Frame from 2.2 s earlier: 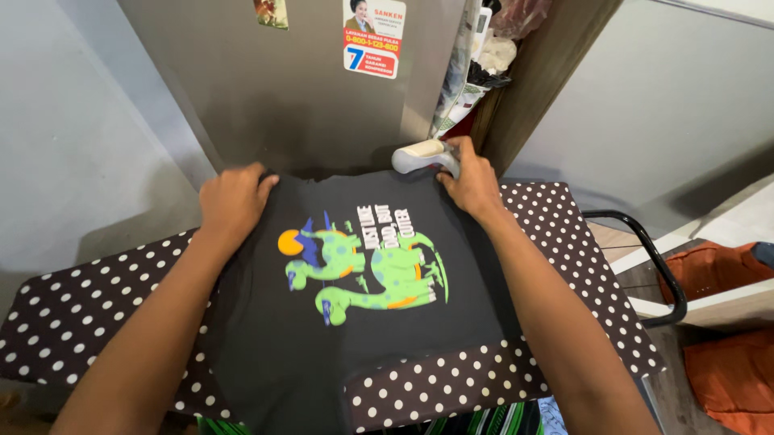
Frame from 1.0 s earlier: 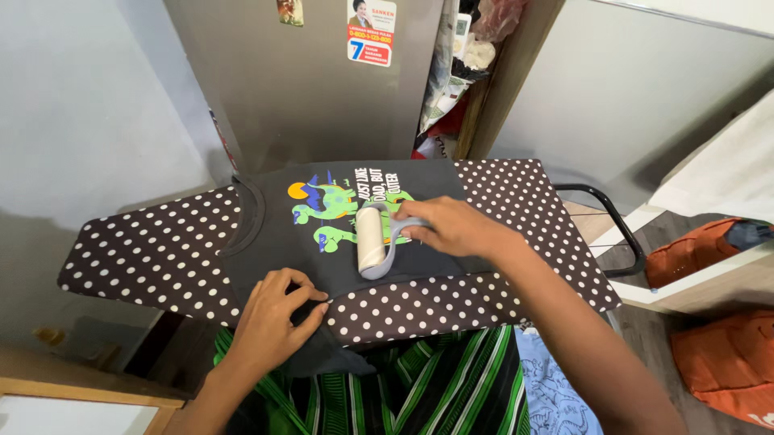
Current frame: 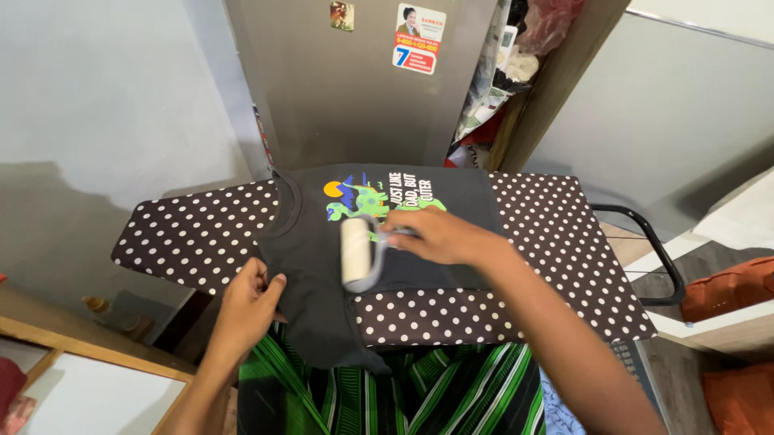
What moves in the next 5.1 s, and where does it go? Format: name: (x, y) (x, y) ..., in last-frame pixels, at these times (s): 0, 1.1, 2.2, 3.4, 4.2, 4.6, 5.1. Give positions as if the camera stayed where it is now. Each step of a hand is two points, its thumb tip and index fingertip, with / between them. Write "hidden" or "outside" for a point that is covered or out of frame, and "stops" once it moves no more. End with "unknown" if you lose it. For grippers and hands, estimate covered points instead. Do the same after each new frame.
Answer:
dark grey dinosaur-print shirt: (360, 214) (360, 214) (360, 214) (360, 214) (363, 257) (353, 249) (358, 222)
lint roller with grey handle: (366, 250) (497, 252) (539, 251) (376, 235) (272, 226) (302, 232) (347, 252)
left hand: (281, 275)/(274, 284) (288, 260)/(286, 245) (289, 273)/(278, 247) (282, 242)/(271, 215) (304, 307)/(290, 338) (302, 310)/(280, 341) (261, 269)/(251, 289)
right hand: (392, 242)/(386, 233) (524, 250)/(515, 244) (567, 248)/(558, 239) (399, 228)/(395, 217) (297, 225)/(295, 209) (328, 231)/(324, 214) (373, 254)/(373, 237)

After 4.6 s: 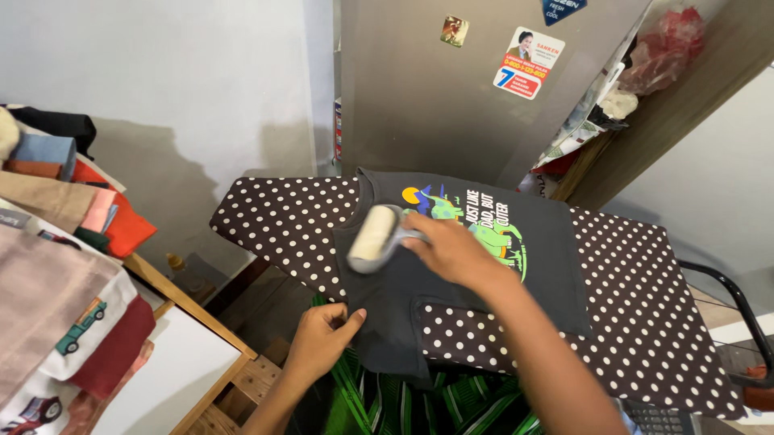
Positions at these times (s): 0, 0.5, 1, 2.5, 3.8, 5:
dark grey dinosaur-print shirt: (415, 261) (436, 242) stops
lint roller with grey handle: (381, 238) (422, 266) (455, 281) (481, 266) (568, 303) (521, 283)
left hand: (362, 312)/(338, 337) (338, 267)/(324, 284) (368, 254)/(370, 237) (369, 263)/(367, 233) (433, 318)/(431, 302) (373, 248)/(373, 215)
right hand: (406, 242)/(404, 224) (448, 274)/(449, 256) (482, 291)/(484, 275) (510, 271)/(506, 258) (597, 304)/(585, 296) (547, 276)/(537, 263)

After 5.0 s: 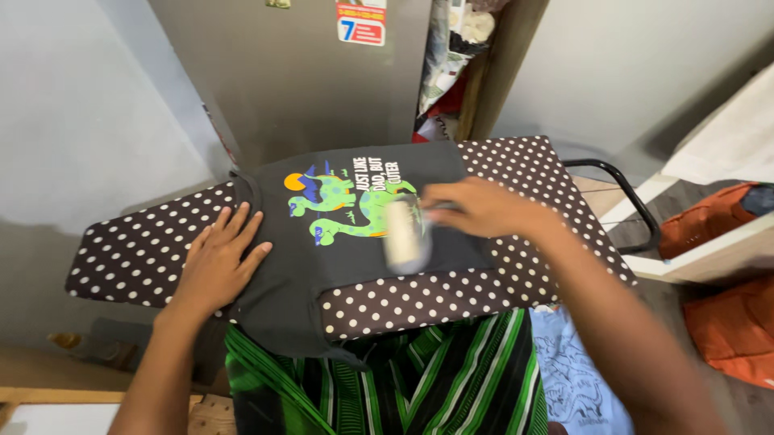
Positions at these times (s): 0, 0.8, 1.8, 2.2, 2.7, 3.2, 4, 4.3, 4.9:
dark grey dinosaur-print shirt: (330, 219) (330, 219) (330, 219) (330, 219) (322, 220) (331, 208) (258, 149) (250, 133) (244, 130)
lint roller with grey handle: (411, 233) (452, 233) (480, 228) (288, 238) (434, 231) (526, 204) stops
left hand: (266, 249)/(257, 216) (267, 251)/(255, 217) (254, 238)/(212, 200) (240, 260)/(220, 284) (226, 250)/(241, 245) (239, 181)/(279, 182) (159, 26)/(185, 35) (107, 54)/(154, 46) (85, 83)/(114, 72)
right hand: (430, 219)/(420, 209) (479, 229)/(471, 224) (508, 226)/(496, 214) (312, 230)/(306, 215) (465, 230)/(452, 212) (557, 208)/(552, 191) (354, 217)/(356, 175) (407, 180)/(400, 126) (437, 125)/(432, 105)

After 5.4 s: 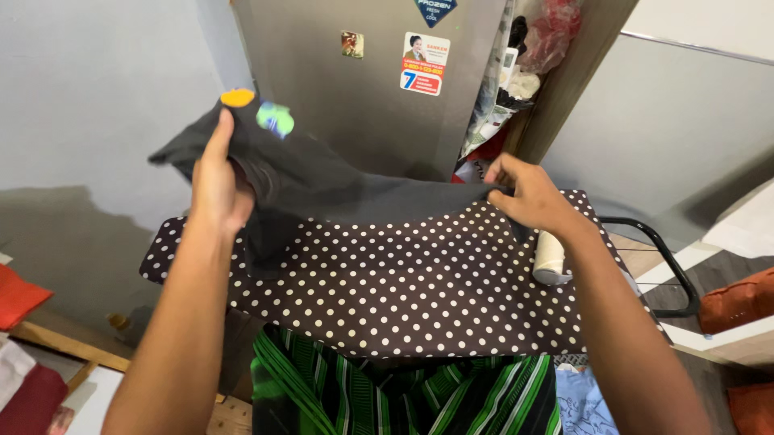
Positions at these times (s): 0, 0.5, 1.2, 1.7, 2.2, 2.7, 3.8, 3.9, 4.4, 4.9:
dark grey dinosaur-print shirt: (302, 175) (292, 57) (293, 244) (297, 260) (292, 250) stops
lint roller with grey handle: (553, 257) (553, 257) (553, 257) (553, 257) (553, 257) (553, 257) (553, 257) (553, 257) (509, 239) (331, 256)
left hand: (222, 116)/(251, 106) (192, 9)/(230, 4) (246, 282)/(229, 268) (236, 313)/(205, 298) (363, 275)/(371, 244) (367, 296)/(386, 265) (401, 284)/(407, 248) (400, 286)/(407, 250) (315, 311)/(319, 275) (269, 316)/(269, 305)
right hand: (491, 194)/(492, 178) (531, 86)/(531, 71) (466, 257)/(463, 248) (485, 277)/(486, 269) (465, 260)/(479, 230) (395, 278)/(401, 238) (493, 261)/(513, 221) (561, 245)/(573, 217) (546, 240)/(542, 237) (353, 253)/(354, 241)

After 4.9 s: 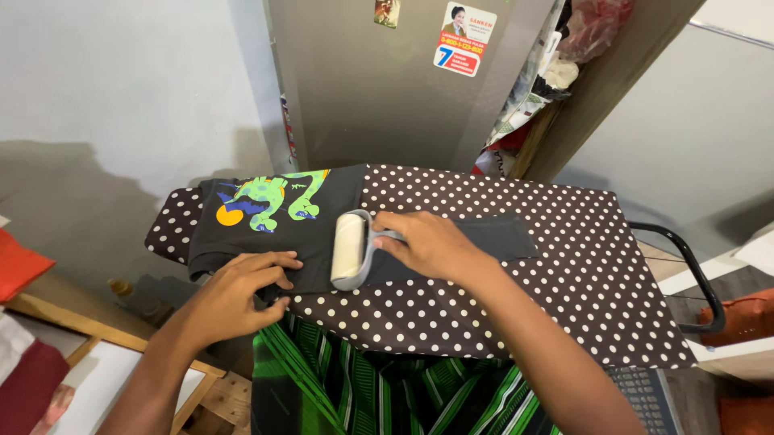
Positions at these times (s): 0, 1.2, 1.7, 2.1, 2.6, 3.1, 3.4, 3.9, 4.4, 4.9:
lint roller with grey handle: (358, 248) (324, 248) (324, 258) (381, 266) (360, 262) (373, 247) (426, 250) (396, 247) (504, 236) (533, 235)
left hand: (283, 303)/(283, 291) (279, 295)/(263, 281) (275, 289)/(264, 284) (274, 289)/(263, 284) (273, 289)/(261, 284) (282, 288)/(257, 284) (281, 289)/(257, 277) (368, 227)/(367, 210) (378, 253)/(373, 217) (378, 262)/(375, 218)
right hand: (376, 244)/(377, 230) (346, 244)/(348, 227) (350, 253)/(348, 239) (400, 257)/(399, 245) (380, 253)/(376, 242) (394, 239)/(393, 233) (444, 241)/(442, 234) (417, 240)/(413, 231) (522, 225)/(515, 222) (543, 227)/(538, 219)

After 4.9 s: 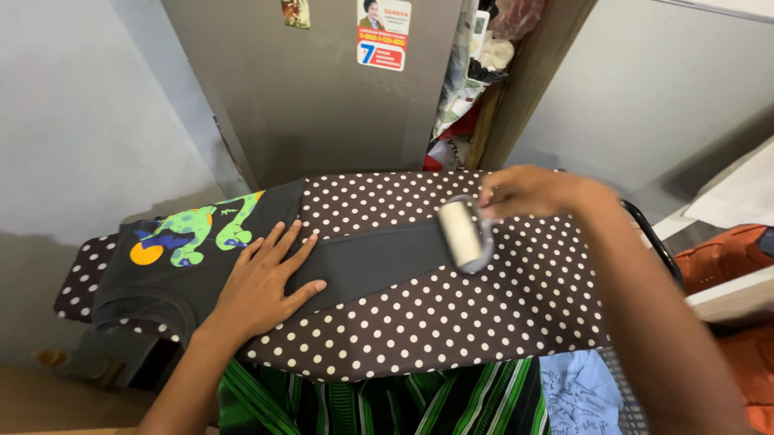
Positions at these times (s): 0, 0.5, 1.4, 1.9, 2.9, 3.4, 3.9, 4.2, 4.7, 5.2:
lint roller with grey handle: (469, 232) (382, 254) (399, 241) (417, 236) (382, 245) (375, 248) (309, 260) (366, 252) (315, 260) (248, 280)
left hand: (319, 285)/(310, 238) (321, 289)/(317, 244) (323, 289)/(310, 236) (322, 290)/(302, 232) (224, 242)/(240, 205) (245, 247)/(261, 223) (263, 254)/(268, 224) (251, 253)/(246, 208) (189, 237)/(213, 198) (156, 230)/(203, 197)
right hand: (484, 219)/(479, 210) (404, 236)/(406, 230) (421, 224)/(423, 222) (436, 219)/(437, 217) (396, 228)/(401, 224) (394, 229)/(390, 226) (323, 243)/(331, 239) (385, 238)/(392, 236) (334, 246)/(340, 237) (264, 270)/(271, 254)

